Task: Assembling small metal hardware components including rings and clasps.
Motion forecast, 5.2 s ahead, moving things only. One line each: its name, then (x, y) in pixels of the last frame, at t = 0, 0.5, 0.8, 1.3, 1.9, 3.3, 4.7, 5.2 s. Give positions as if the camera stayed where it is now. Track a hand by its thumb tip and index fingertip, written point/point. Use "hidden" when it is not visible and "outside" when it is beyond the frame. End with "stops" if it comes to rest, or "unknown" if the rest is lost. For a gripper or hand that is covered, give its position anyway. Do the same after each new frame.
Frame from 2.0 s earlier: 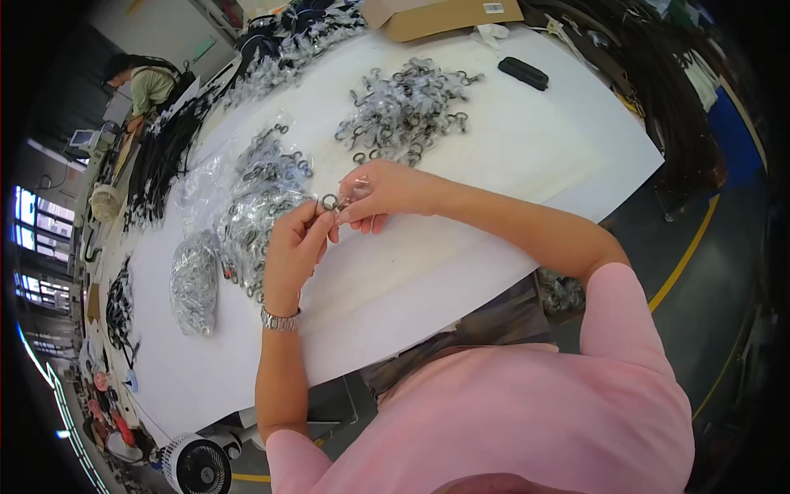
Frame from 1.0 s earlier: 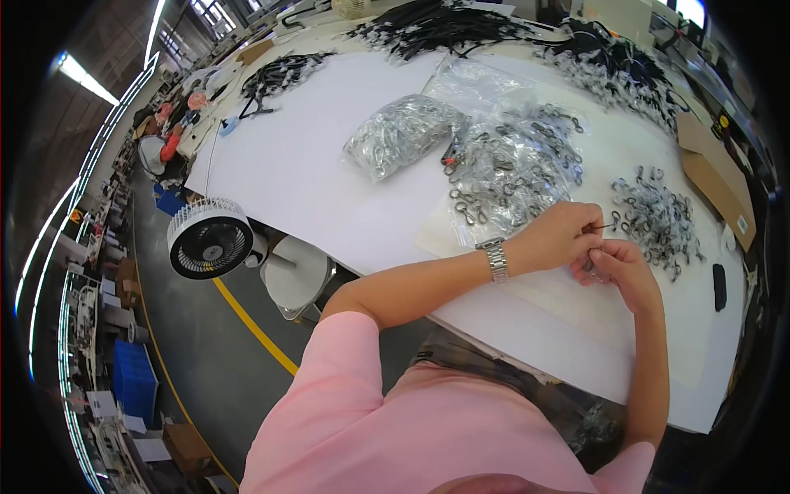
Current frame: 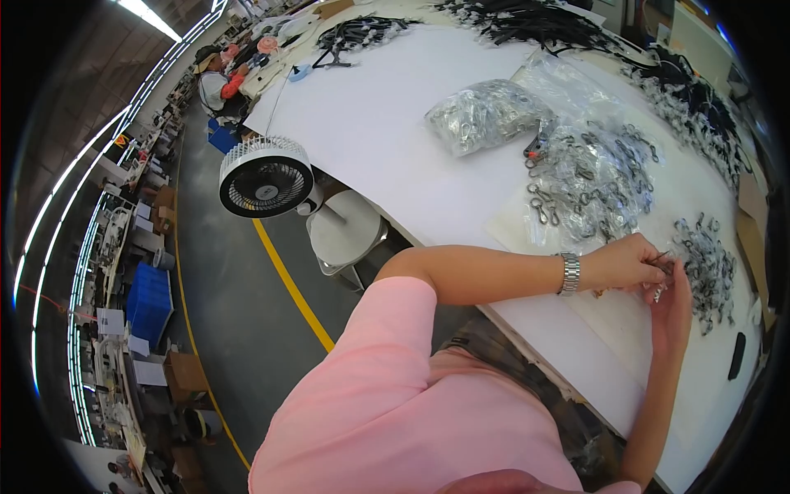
thin metal pick with yellow cord: (658, 257) (648, 255) (643, 251) (640, 251) (641, 256) (635, 241) (641, 225) (650, 232)
metal swivel clasp: (662, 278) (662, 275) (656, 274) (650, 275) (651, 282) (660, 260) (649, 263) (655, 258)
small clear plastic sleeve: (659, 290) (667, 267) (659, 267) (655, 267) (658, 275) (662, 254) (650, 245) (651, 253)
left hand: (661, 277)/(654, 286) (657, 273)/(650, 287) (652, 270)/(643, 284) (646, 274)/(641, 285) (647, 280)/(641, 290) (656, 260)/(656, 242) (654, 256)/(659, 259) (653, 258)/(663, 256)
right hand: (679, 263)/(664, 257) (692, 255)/(670, 240) (675, 262)/(656, 256) (658, 265)/(652, 263) (661, 272)/(654, 271) (683, 259)/(671, 250) (662, 269)/(645, 273) (661, 266)/(647, 270)

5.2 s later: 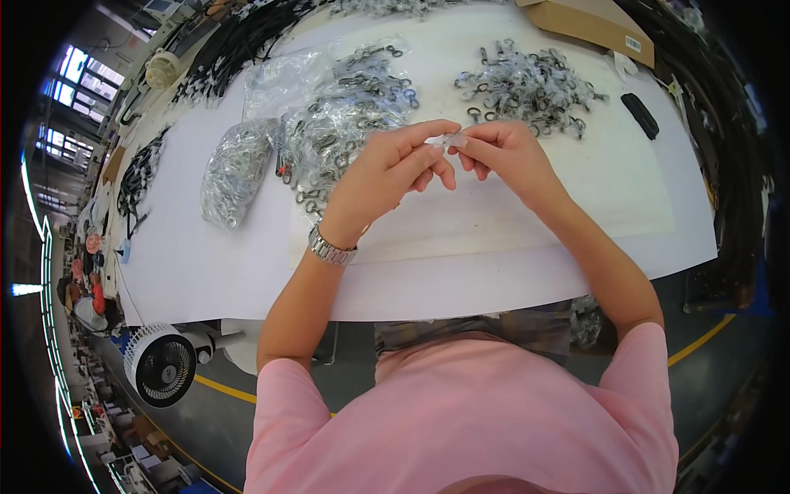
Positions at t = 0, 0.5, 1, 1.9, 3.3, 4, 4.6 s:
thin metal pick with yellow cord: (415, 130) (430, 126) (445, 122) (380, 87) (421, 74) (400, 126) (399, 94)
metal swivel clasp: hidden hidden hidden (403, 97) hidden (437, 152) (452, 133)
small clear plastic sleeve: hidden hidden hidden (409, 105) hidden (462, 158) (479, 160)
left hand: (439, 147)/(455, 131) (441, 138)/(454, 123) (435, 129)/(448, 123) (390, 97)/(384, 102) (436, 96)/(441, 89) (423, 139)/(427, 134) (431, 100)/(434, 113)
right hand: (461, 141)/(454, 156) (458, 148)/(448, 157) (515, 96)/(496, 98) (408, 101)/(411, 103) (475, 87)/(461, 91) (446, 138)/(454, 146) (456, 142)/(456, 147)

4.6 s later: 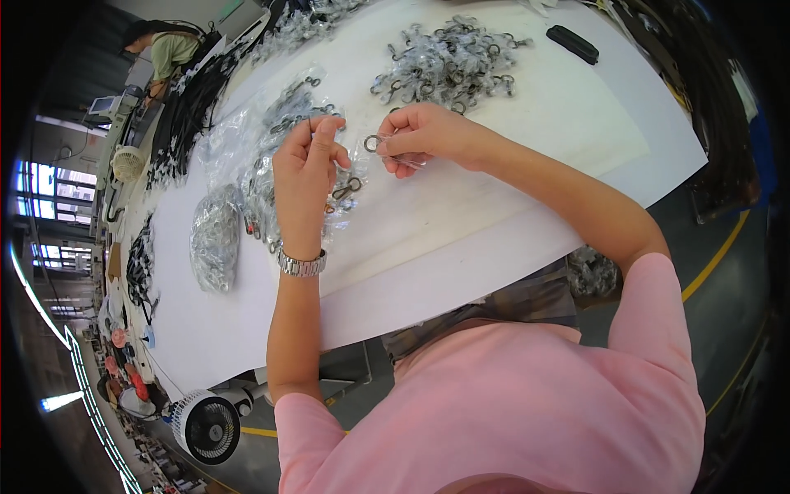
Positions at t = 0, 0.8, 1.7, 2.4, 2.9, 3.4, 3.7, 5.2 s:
thin metal pick with yellow cord: (311, 131) (332, 158) (365, 152) (323, 147) (322, 153) (328, 157) (330, 157) (322, 161)
metal swivel clasp: (377, 144) (388, 162) (386, 143) (347, 141) (364, 142) stops
small clear plastic sleeve: (411, 159) (394, 177) (379, 143) (393, 114) (388, 127) stops
left hand: (340, 125)/(351, 133) (351, 147)/(355, 142) (393, 152)/(407, 152) (358, 141)/(368, 141) (355, 141)/(362, 132) (360, 143)/(366, 138) (359, 144)/(365, 139) (354, 145)/(358, 139)
right hand: (382, 152)/(386, 156) (375, 159)/(381, 173) (377, 119)/(360, 143) (402, 93)/(387, 112) (396, 107)/(383, 120) (399, 104)/(381, 121) (398, 102)/(379, 121) (395, 109)/(382, 125)

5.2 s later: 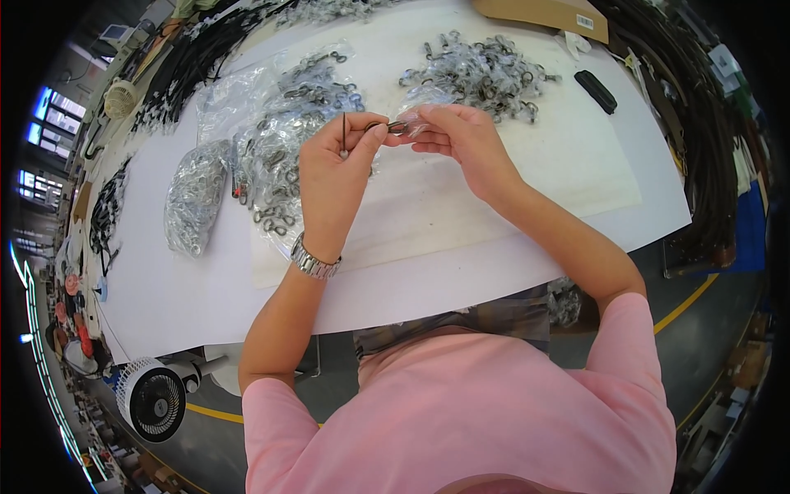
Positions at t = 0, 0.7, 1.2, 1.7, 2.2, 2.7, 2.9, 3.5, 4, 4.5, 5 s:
thin metal pick with yellow cord: (344, 135) (353, 146) (347, 146) (356, 138) (366, 130) (344, 126) (359, 130) (339, 130) hidden hidden hidden
metal swivel clasp: (394, 127) (401, 127) (392, 122) (399, 117) (414, 114) (395, 153) (392, 148) (391, 148) (392, 136) (390, 147) (398, 144)
small clear plastic sleeve: (412, 122) (407, 122) (395, 118) (398, 112) (406, 112) (386, 141) (385, 131) (386, 136) (373, 128) (386, 147) (396, 143)
left hand: (382, 128)/(386, 123) (386, 131)/(387, 125) (381, 129)/(379, 131) (389, 129)/(389, 144) (397, 126)/(405, 147) (389, 132)/(396, 139) (394, 133)/(392, 137) (372, 133)/(378, 131) (377, 133)/(397, 132) (375, 146)/(404, 134) (383, 153)/(410, 135)
right hand: (430, 104)/(409, 117) (425, 102)/(403, 118) (416, 110)/(396, 125) (415, 111)/(390, 120) (418, 109)/(393, 125) (404, 142)/(397, 162) (402, 146)/(400, 159) (405, 151)/(409, 156) (407, 132)/(403, 160) (404, 142)/(406, 166) (412, 140)/(412, 159)

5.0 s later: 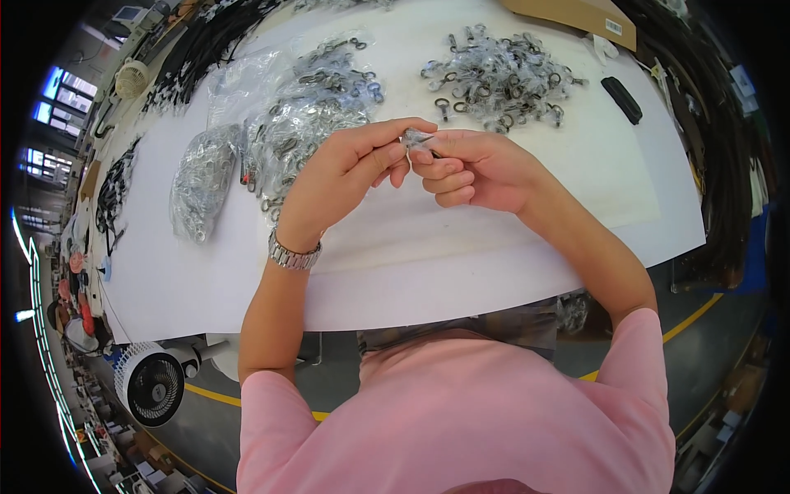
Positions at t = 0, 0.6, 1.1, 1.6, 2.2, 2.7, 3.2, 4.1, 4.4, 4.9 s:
thin metal pick with yellow cord: hidden hidden (337, 80) (350, 106) (348, 117) (366, 134) (398, 128) (433, 113) (412, 102) (408, 118)
metal swivel clasp: hidden hidden hidden (387, 111) (397, 128) (401, 146) (433, 139) (450, 141) (462, 112) (468, 117)
small clear plastic sleeve: hidden hidden hidden (395, 115) (423, 141) (431, 169) (451, 162) (462, 155) (476, 113) (458, 114)
left hand: (399, 148)/(429, 131) (338, 94)/(360, 97) (334, 87)/(355, 93) (365, 101)/(360, 97) (384, 116)/(380, 128) (392, 134)/(384, 164) (418, 138)/(407, 156) (437, 128)/(430, 129) (434, 118)/(426, 122) (441, 127)/(448, 145)
right hand: (431, 137)/(430, 157) (503, 55)/(470, 58) (388, 101)/(387, 91) (402, 119)/(404, 122) (421, 137)/(420, 144) (411, 155)/(412, 168) (429, 152)/(436, 164) (440, 146)/(445, 158) (466, 82)/(449, 86) (466, 85)/(438, 93)

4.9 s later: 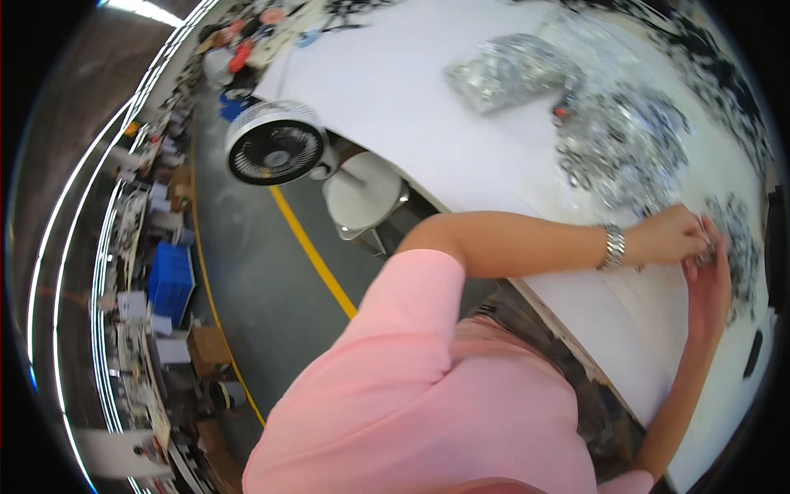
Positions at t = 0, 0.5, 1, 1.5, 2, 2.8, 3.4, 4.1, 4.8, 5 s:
thin metal pick with yellow cord: (687, 215) (680, 224) (678, 209) (671, 179) (665, 170) (667, 182) (664, 175) (668, 187) (673, 194) (668, 166)
metal swivel clasp: (706, 254) (694, 245) (690, 233) (682, 207) (687, 211) (687, 222) (689, 214) (693, 224) stops
small clear plastic sleeve: (704, 246) (702, 235) (696, 228) (702, 228) (697, 226) (701, 225) (699, 224) (698, 221) (690, 219) (694, 211)
left hand: (695, 243)/(685, 256) (689, 253)/(687, 263) (687, 240)/(684, 249) (688, 206)/(685, 212) (689, 207)/(688, 203) (686, 214)/(687, 212) (687, 204)/(687, 203) (689, 213)/(682, 210) (688, 217)/(679, 226) (685, 194)/(677, 202)
right hand: (721, 234)/(701, 215) (723, 229)/(695, 211) (710, 228)/(692, 222) (716, 230)/(700, 218) (712, 228)/(698, 221) (712, 231)/(697, 217) (712, 229)/(695, 219) (710, 229)/(694, 217) (702, 230)/(684, 217) (703, 224)/(685, 221)

